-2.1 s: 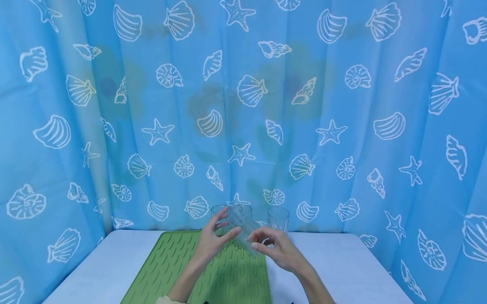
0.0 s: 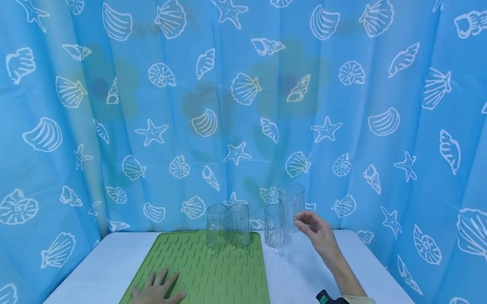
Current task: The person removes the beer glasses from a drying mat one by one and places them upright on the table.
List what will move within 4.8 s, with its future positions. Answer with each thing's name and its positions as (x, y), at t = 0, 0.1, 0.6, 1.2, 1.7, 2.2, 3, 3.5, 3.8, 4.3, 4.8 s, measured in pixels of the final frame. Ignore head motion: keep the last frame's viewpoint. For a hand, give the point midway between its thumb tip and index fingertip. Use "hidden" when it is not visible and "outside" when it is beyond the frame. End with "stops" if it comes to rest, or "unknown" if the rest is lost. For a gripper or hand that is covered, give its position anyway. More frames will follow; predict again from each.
clear glass beer mug: (292, 208) (293, 208) (301, 213) (302, 223) (301, 228) stops
right hand: (297, 216) (298, 216) (305, 217) (305, 224) (303, 229) (301, 227) (303, 229) (307, 229) (310, 225) (291, 221) (267, 228)

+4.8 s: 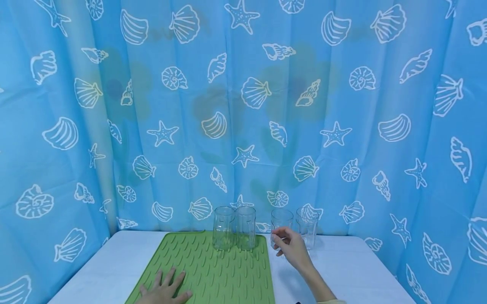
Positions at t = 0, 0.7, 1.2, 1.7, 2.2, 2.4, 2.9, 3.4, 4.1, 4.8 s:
clear glass beer mug: (245, 228) (245, 228) (245, 228) (247, 228) (247, 230) (247, 230) (251, 229) (253, 228) stops
right hand: (274, 231) (259, 233) (255, 229) (251, 231) (251, 232) (250, 232) (255, 232) (258, 233) stops

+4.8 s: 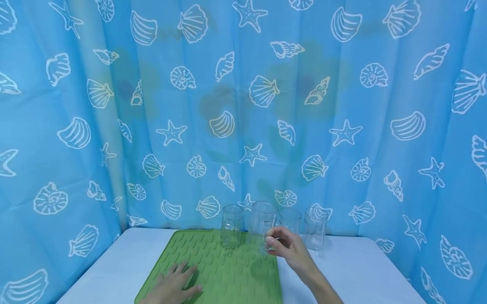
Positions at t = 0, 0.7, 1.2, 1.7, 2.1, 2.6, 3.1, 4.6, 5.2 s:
clear glass beer mug: (263, 227) (263, 224) (264, 223) (266, 221) (267, 218) (269, 217) (266, 215) (261, 214) (260, 215)
left hand: (205, 271) (230, 244) (243, 221) (248, 217) (248, 214) (247, 211) (248, 212) (247, 208) (244, 207)
right hand: (269, 233) (269, 231) (271, 230) (273, 228) (275, 226) (285, 220) (284, 221) (280, 223) (285, 223)

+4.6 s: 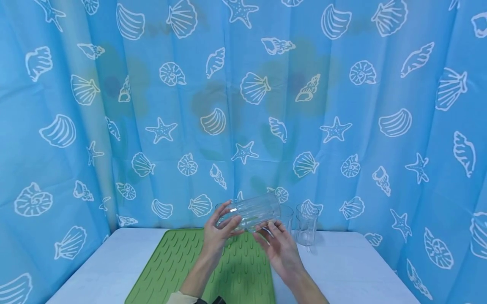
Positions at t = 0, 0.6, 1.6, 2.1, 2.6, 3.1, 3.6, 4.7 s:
clear glass beer mug: (253, 212) (252, 212) (255, 222) (254, 225) (251, 228) (253, 231) stops
left hand: (239, 206) (236, 204) (238, 206) (241, 207) (245, 211) (249, 214) stops
right hand: (272, 220) (277, 220) (285, 217) (276, 222) (267, 231) (263, 240) stops

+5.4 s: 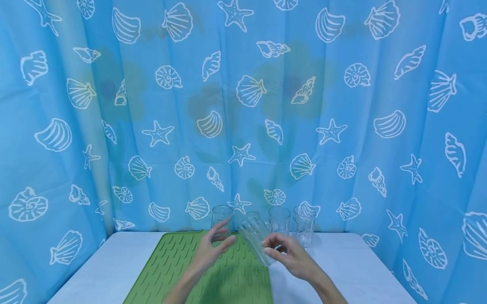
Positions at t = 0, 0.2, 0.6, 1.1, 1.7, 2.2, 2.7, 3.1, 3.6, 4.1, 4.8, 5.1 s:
clear glass beer mug: (259, 238) (264, 236) (269, 236) (276, 238) (279, 241) (280, 244) (280, 250) (281, 254) (282, 255) stops
left hand: (236, 225) (225, 236) (205, 255) (190, 270) (191, 273) (192, 277) stops
right hand: (268, 243) (273, 241) (278, 241) (283, 245) (286, 246) (287, 248) (289, 254) (290, 258) (291, 263) (292, 263) (297, 261) (298, 253)

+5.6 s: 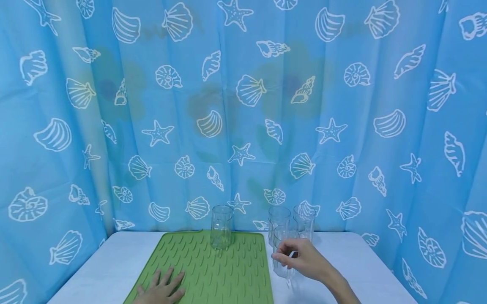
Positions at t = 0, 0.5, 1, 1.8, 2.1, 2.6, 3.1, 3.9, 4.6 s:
right hand: (278, 253) (250, 257) (241, 252) (228, 239) (223, 233) (221, 231) (220, 232) (224, 232) (226, 234)

